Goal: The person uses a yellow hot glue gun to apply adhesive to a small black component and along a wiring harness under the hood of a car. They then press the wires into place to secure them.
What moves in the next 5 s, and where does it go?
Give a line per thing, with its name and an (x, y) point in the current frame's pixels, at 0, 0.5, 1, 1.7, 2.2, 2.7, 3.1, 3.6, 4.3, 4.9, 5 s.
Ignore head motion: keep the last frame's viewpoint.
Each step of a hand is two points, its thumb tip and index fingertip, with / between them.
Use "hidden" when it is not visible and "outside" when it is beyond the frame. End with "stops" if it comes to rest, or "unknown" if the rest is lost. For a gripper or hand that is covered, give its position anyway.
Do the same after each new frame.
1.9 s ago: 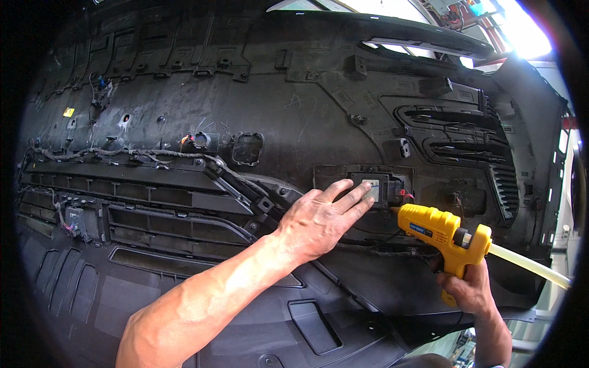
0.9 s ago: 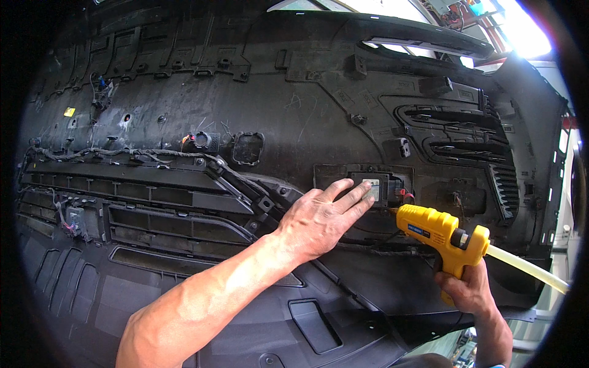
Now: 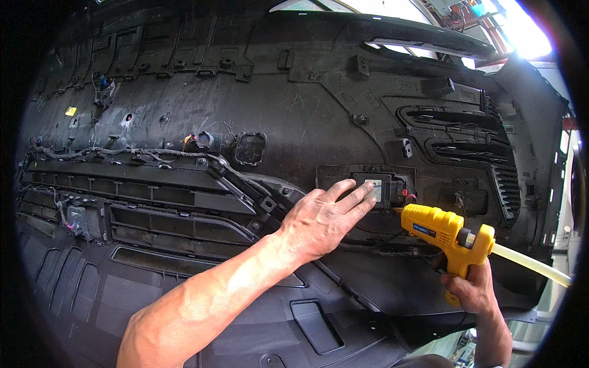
yellow hot glue gun: (448, 236) (445, 237) (447, 237) (451, 233) (444, 236) (444, 236) (444, 236) (459, 237) (413, 232) stops
left hand: (346, 217)/(372, 196) (346, 217)/(372, 197) (348, 217)/(367, 196) (343, 217)/(368, 197) (343, 218)/(367, 197) (343, 218)/(368, 197) (344, 217)/(367, 197) (340, 200)/(356, 186) (331, 195)/(355, 181) stops
right hand: (445, 283)/(442, 249) (442, 283)/(439, 252) (443, 284)/(441, 253) (448, 280)/(446, 245) (441, 280)/(440, 253) (440, 280)/(439, 257) (442, 281)/(440, 254) (451, 288)/(451, 243) (418, 281)/(410, 250) (410, 278)/(411, 255) (411, 278)/(410, 256)

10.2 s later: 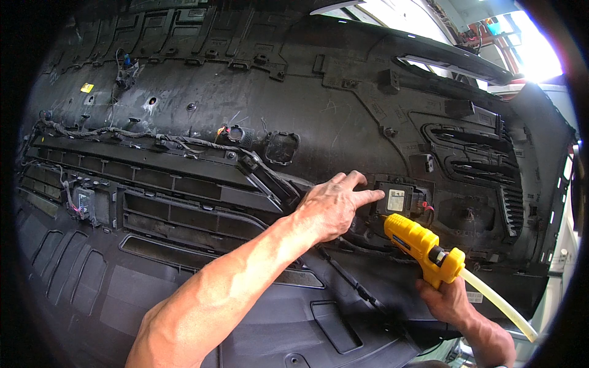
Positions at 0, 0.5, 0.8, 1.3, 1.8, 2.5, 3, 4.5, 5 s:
yellow hot glue gun: (424, 247) (425, 247) (424, 247) (425, 247) (427, 246) (424, 246) (425, 247) (447, 254) (480, 281)
left hand: (354, 204)/(379, 192) (355, 204)/(379, 193) (355, 204)/(379, 193) (355, 204)/(379, 192) (351, 203)/(378, 192) (352, 203)/(378, 193) (353, 202)/(378, 192) (347, 204)/(374, 192) (321, 192)/(332, 175)
right hand: (417, 287)/(420, 272) (419, 290)/(420, 268) (417, 287)/(419, 275) (417, 288)/(420, 275) (424, 291)/(422, 265) (420, 290)/(420, 267) (420, 290)/(423, 273) (439, 296)/(435, 267) (479, 330)/(460, 291)

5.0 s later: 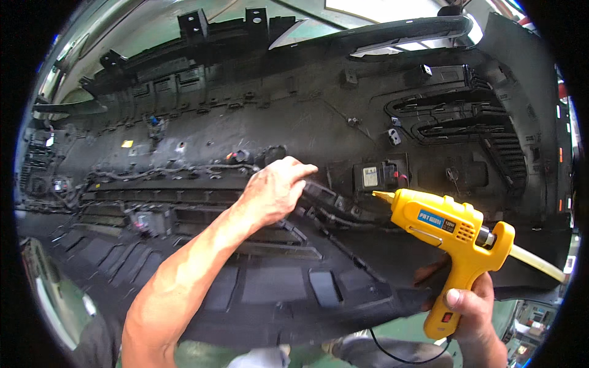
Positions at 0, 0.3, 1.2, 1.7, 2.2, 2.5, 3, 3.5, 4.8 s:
yellow hot glue gun: (453, 239) (487, 298) hidden hidden hidden hidden (68, 139) (87, 188) (111, 208)
left hand: (302, 183)/(311, 169) outside/(357, 333) outside unknown
right hand: (448, 292)/(440, 253) (483, 367)/(458, 322) unknown

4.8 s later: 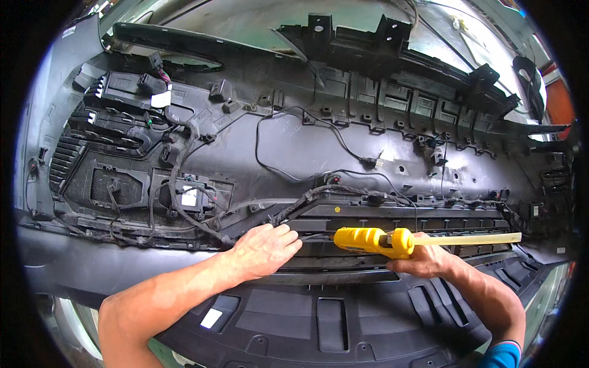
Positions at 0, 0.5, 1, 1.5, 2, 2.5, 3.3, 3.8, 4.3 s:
yellow hot glue gun: (377, 242) (381, 240) (372, 241) (366, 243) (355, 245) (356, 244) (358, 245) stops
left hand: (287, 255)/(296, 243) (273, 228)/(281, 218) (279, 254)/(287, 243) (284, 249)/(285, 244) (287, 248)/(285, 245) stops
right hand: (388, 269)/(386, 248) (391, 267)/(389, 247) (384, 270)/(382, 244) (379, 270)/(375, 247) (370, 268)/(362, 240) (371, 267)/(365, 240) (372, 266)/(369, 244) (372, 265)/(370, 243) (375, 264)/(374, 243)

